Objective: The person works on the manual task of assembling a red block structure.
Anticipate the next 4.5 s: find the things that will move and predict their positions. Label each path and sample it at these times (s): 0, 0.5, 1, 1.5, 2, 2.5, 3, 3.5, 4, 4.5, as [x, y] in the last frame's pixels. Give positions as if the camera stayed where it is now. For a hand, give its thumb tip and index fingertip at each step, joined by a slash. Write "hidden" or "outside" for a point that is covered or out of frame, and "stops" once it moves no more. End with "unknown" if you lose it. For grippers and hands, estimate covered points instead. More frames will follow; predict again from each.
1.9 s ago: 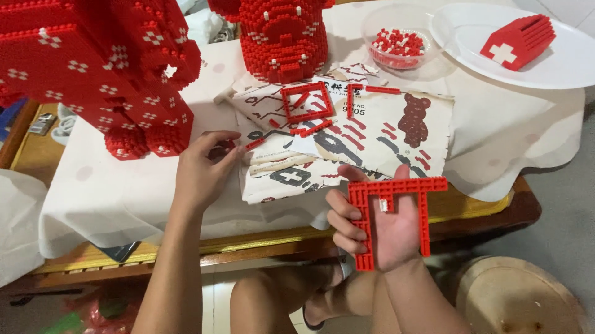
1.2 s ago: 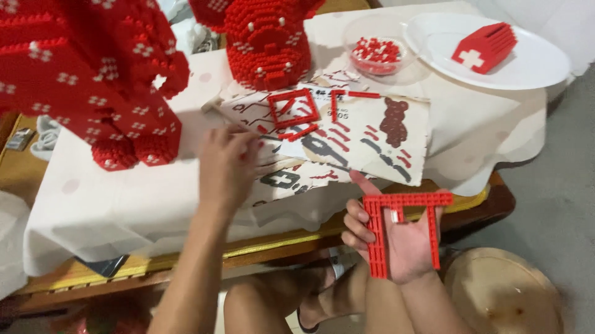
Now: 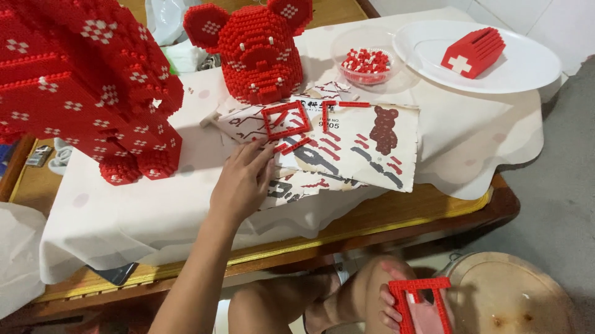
red pi-shaped block assembly with white brick: [416, 299] [441, 278] [437, 249] [440, 240] [427, 230] [423, 104] [397, 108] [380, 111] [387, 111] [387, 111]
left hand: [274, 162]/[277, 145] [283, 164]/[285, 152] [273, 164]/[275, 155] [272, 163]/[274, 156] [271, 163]/[273, 156] [271, 165]/[270, 156] [272, 166]/[271, 156] [272, 167]/[272, 156] [269, 167]/[269, 151] [267, 164]/[269, 151]
right hand: [440, 301]/[386, 251] [469, 257]/[404, 233] [496, 242]/[385, 190] [513, 246]/[390, 180] [493, 232]/[380, 171] [452, 82]/[419, 74] [428, 83]/[432, 76] [388, 93]/[391, 89] [295, 135]/[295, 127] [294, 136]/[294, 131]

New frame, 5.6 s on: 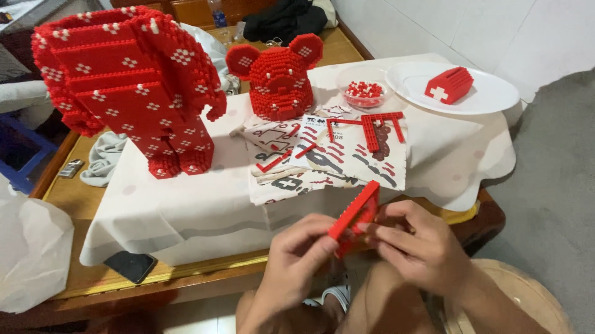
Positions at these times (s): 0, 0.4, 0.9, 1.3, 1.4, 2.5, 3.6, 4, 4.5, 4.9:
red rectangular block frame: [354, 217] [364, 243] [365, 248] [365, 258] [366, 260] [370, 261] [369, 263] [366, 262] [363, 265] [362, 269]
left hand: [334, 239]/[345, 233] [373, 291]/[374, 275] [370, 297]/[363, 288] [368, 305]/[358, 302] [367, 306]/[359, 304] [370, 303]/[367, 305] [373, 307]/[368, 307] [370, 305]/[363, 309] [373, 307]/[362, 312] [366, 310]/[362, 312]
right hand: [373, 238]/[367, 226] [381, 272]/[364, 268] [366, 286]/[357, 284] [366, 296]/[362, 300] [368, 297]/[364, 301] [370, 294]/[368, 298] [372, 297]/[370, 296] [367, 296]/[367, 297] [367, 302]/[372, 302] [364, 300]/[367, 306]

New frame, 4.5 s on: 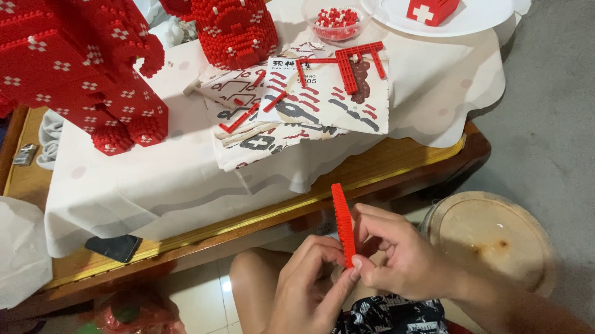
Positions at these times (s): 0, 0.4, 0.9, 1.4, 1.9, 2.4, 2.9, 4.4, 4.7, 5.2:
red rectangular block frame: [344, 225] [343, 230] [347, 285] outside outside outside outside outside outside outside
left hand: [358, 267]/[347, 273] [351, 270]/[347, 272] [348, 324]/[347, 319] outside outside outside outside outside outside outside
right hand: [352, 260]/[358, 259] [348, 261]/[352, 265] [349, 312]/[352, 314] outside outside outside outside outside outside outside

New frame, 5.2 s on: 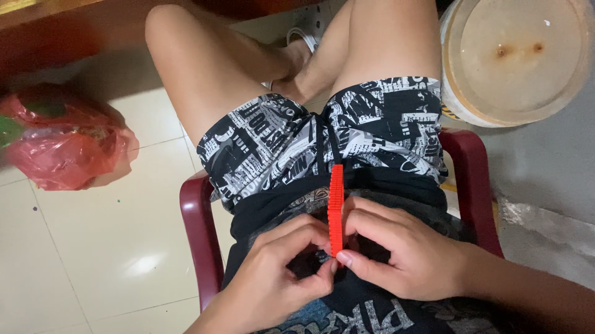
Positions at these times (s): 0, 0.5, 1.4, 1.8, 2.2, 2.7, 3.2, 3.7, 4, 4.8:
red rectangular block frame: [336, 212] [333, 212] [329, 175] [330, 175] [330, 174] [332, 175] [329, 177] [325, 177] [345, 175] [336, 175]
left hand: [336, 261]/[334, 256] [334, 256]/[332, 252] [328, 212]/[333, 204] [329, 216]/[329, 194] [334, 216]/[332, 205] [335, 213]/[332, 205] [335, 214]/[332, 206] [330, 213]/[330, 206] [324, 209]/[330, 201] [334, 210]/[323, 210]
right hand: [342, 253]/[343, 253] [347, 245]/[343, 249] [344, 211]/[344, 196] [344, 212]/[343, 198] [344, 213]/[342, 199] [341, 213]/[341, 203] [342, 212]/[342, 206] [338, 214]/[338, 209] [335, 211]/[337, 206] [338, 212]/[338, 203]

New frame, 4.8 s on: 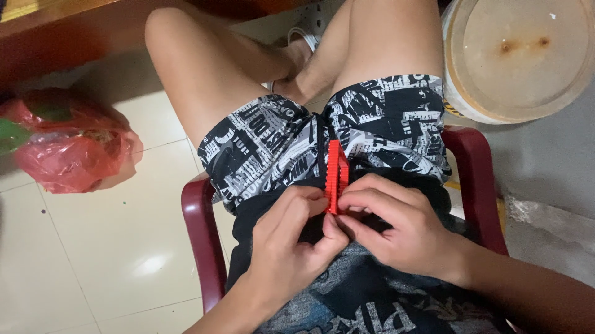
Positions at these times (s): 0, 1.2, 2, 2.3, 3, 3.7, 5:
red rectangular block frame: [337, 176] [346, 168] outside outside outside outside outside
left hand: [335, 212]/[324, 212] [302, 197]/[297, 190] unknown
right hand: [339, 214]/[339, 205] [354, 205]/[354, 193] [539, 4]/outside [484, 25]/[472, 10] outside outside [458, 57]/[436, 54]

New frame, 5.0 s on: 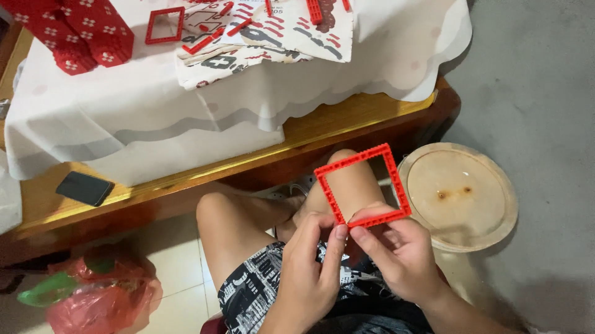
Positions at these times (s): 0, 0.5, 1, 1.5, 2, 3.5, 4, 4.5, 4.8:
red rectangular block frame: [363, 187] [362, 189] [362, 190] [368, 191] [364, 221] [357, 254] [356, 267] [371, 233] [324, 168]
small red block strip: hidden hidden hidden hidden hidden hidden hidden [324, 276] [230, 187]
left hand: [341, 228]/[345, 230] [345, 228]/[347, 238] [346, 231]/[349, 235] [350, 236]/[350, 244] [338, 219]/[346, 216] [350, 255]/[349, 253] [346, 270]/[346, 263] [330, 282]/[332, 273] [231, 195]/[241, 186]
right hand: [355, 230]/[349, 227] [359, 229]/[355, 231] [361, 228]/[355, 231] [367, 224]/[362, 223] [348, 248]/[341, 237] [362, 249]/[358, 250] [357, 262]/[356, 263] [383, 232]/[376, 225] [339, 157]/[332, 149]

